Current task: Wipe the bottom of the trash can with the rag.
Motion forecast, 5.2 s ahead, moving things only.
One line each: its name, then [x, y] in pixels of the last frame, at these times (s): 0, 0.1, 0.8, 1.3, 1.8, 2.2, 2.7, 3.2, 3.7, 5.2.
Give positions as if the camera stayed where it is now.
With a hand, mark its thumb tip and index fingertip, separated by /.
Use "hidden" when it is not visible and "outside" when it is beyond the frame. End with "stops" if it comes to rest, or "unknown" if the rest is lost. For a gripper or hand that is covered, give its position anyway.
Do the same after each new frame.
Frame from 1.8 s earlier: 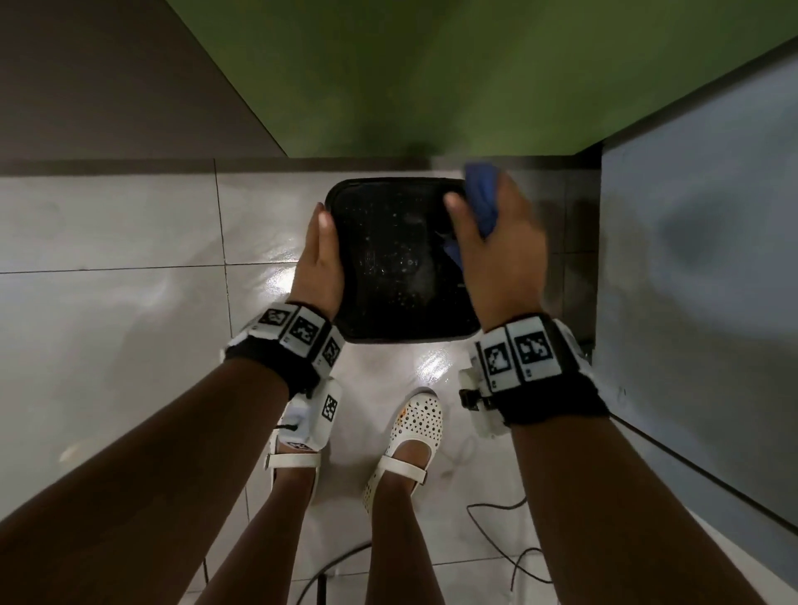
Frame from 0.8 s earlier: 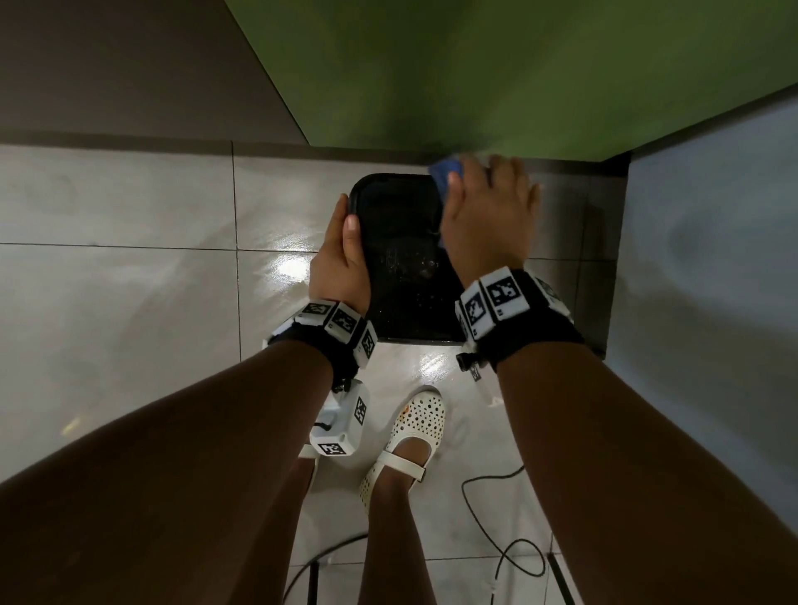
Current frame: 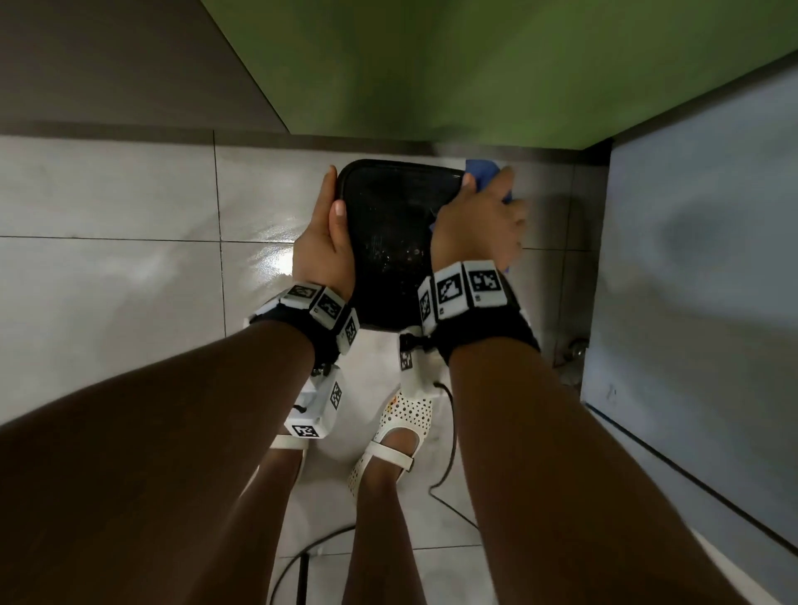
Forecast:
black square trash can: [414, 247] [412, 245] [408, 258] [411, 254] [414, 252] [398, 245] [407, 255] [416, 252] stops
blue rag: [484, 181] [480, 174] [384, 170] [450, 189] [483, 202] [451, 166] [381, 154] [453, 188] [391, 156] [457, 182]
left hand: [336, 199]/[324, 165] [336, 203]/[323, 166] [347, 201]/[348, 178] [344, 199]/[344, 174] [339, 198]/[338, 174] [320, 211]/[305, 173] [343, 194]/[342, 176] [344, 195]/[344, 174] [340, 189]/[341, 165] [335, 194]/[336, 175]
right hand: [472, 178]/[510, 167] [472, 171]/[502, 158] [377, 165]/[376, 132] [440, 187]/[454, 170] [468, 201]/[502, 190] [457, 169]/[467, 148] [345, 157]/[350, 127] [447, 181]/[464, 158] [372, 151]/[382, 119] [444, 172]/[458, 152]

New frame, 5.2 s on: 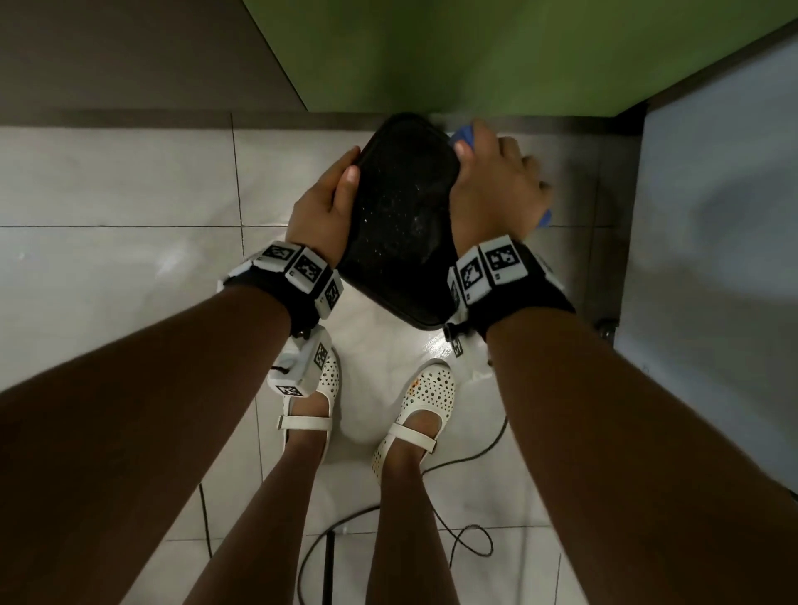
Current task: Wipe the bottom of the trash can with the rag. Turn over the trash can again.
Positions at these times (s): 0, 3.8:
black square trash can: [434, 223] [420, 249]
blue rag: [480, 152] [517, 258]
left hand: [354, 168]/[355, 150] [370, 145]/[384, 211]
right hand: [467, 141]/[481, 121] [483, 213]/[473, 231]

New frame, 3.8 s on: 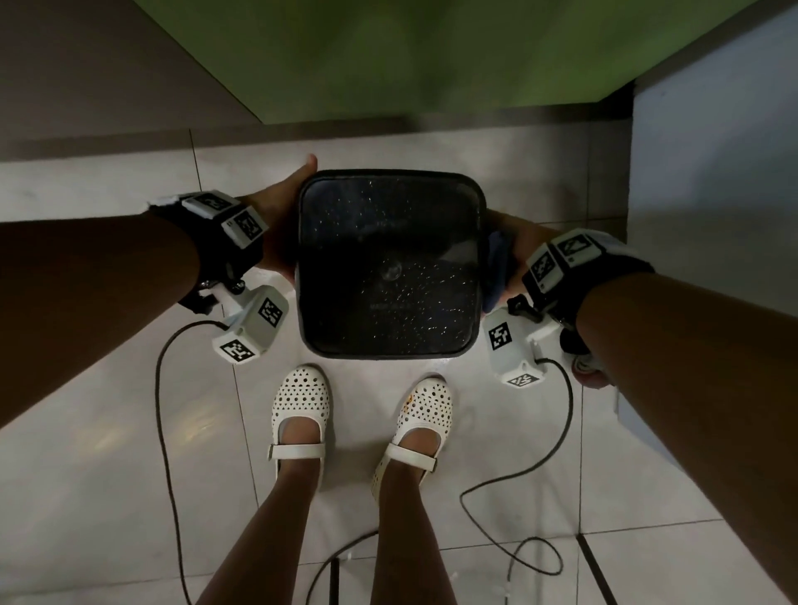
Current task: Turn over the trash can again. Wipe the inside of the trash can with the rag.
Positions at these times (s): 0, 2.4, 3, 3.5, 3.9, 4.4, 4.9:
black square trash can: [390, 263] [399, 272] [405, 267] [410, 270] [410, 274] [408, 272] [395, 292]
blue rag: [496, 266] [530, 192] [312, 165] [437, 162] [345, 150] [445, 173] [378, 176]
left hand: [322, 156]/[350, 225] [293, 176]/[289, 159] [294, 172]/[306, 175] [302, 170]/[312, 170] [306, 168]/[317, 168] [302, 173]/[308, 176] [341, 181]/[336, 169]
right hand: [455, 219]/[447, 239] [572, 93]/[516, 132] [322, 195]/[313, 123] [439, 169]/[462, 129] [322, 147]/[344, 96] [455, 116]/[470, 155] [377, 120]/[406, 150]

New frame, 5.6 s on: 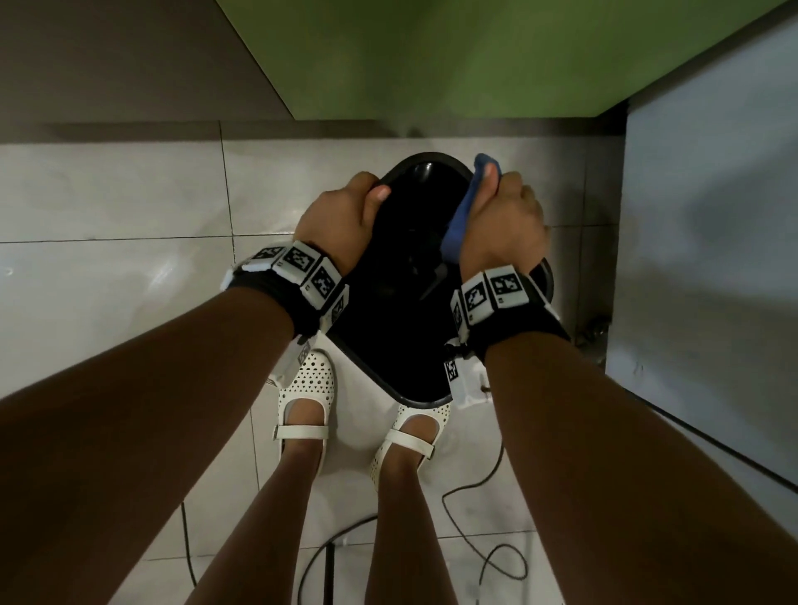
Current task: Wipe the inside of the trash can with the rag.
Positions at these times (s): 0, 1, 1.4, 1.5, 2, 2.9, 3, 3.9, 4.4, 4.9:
black square trash can: [424, 279] [417, 245] [418, 261] [418, 261] [415, 262] [412, 252] [403, 242] [392, 242] [394, 242] [387, 245]
blue rag: [468, 208] [471, 177] [430, 157] [379, 155] [465, 177] [487, 277] [486, 248] [397, 143] [466, 203] [444, 309]
left hand: [384, 183]/[375, 190] [338, 152]/[336, 142] [330, 159]/[337, 170] [332, 161]/[338, 171] [333, 158]/[337, 168] [311, 166]/[313, 177] [293, 177]/[294, 185] [356, 117]/[351, 114] [342, 120]/[333, 127] [324, 126]/[312, 127]
right hand: [494, 163]/[499, 194] [511, 116]/[521, 131] [439, 119]/[455, 136] [391, 134]/[408, 161] [476, 136]/[505, 143] [519, 264]/[523, 272] [516, 228]/[527, 229] [389, 150]/[407, 174] [484, 171]/[504, 190] [465, 295]/[470, 307]

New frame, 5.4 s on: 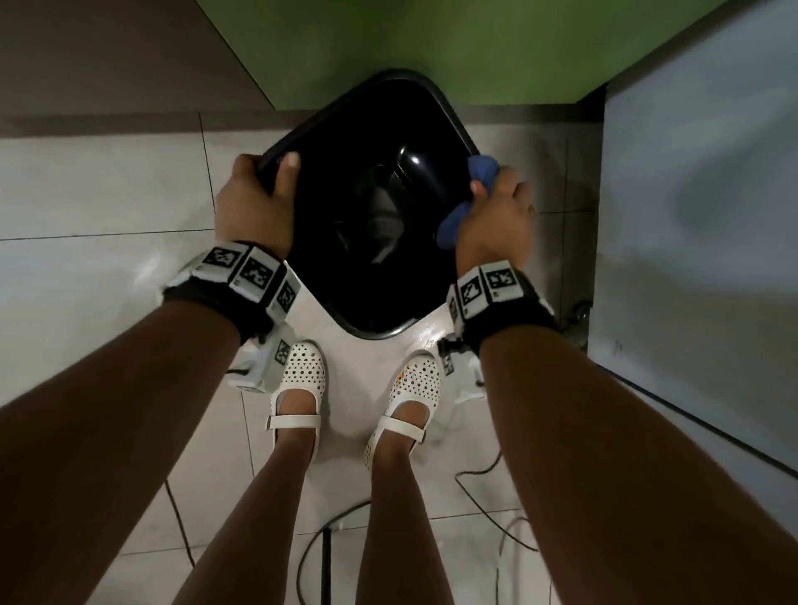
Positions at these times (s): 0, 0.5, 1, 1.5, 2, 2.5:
black square trash can: [380, 206] [384, 230] [389, 230] [395, 222] stops
blue rag: [469, 197] [402, 131] [467, 186] [468, 212] [480, 176] hidden
left hand: [286, 151]/[270, 165] [312, 155]/[300, 146] [309, 156]/[299, 156] [298, 178]/[291, 177] [297, 184]/[269, 181] unknown
right hand: [479, 183]/[498, 175] [405, 136]/[427, 119] [476, 168]/[503, 172] [489, 191]/[501, 205] [461, 177]/[501, 174] unknown

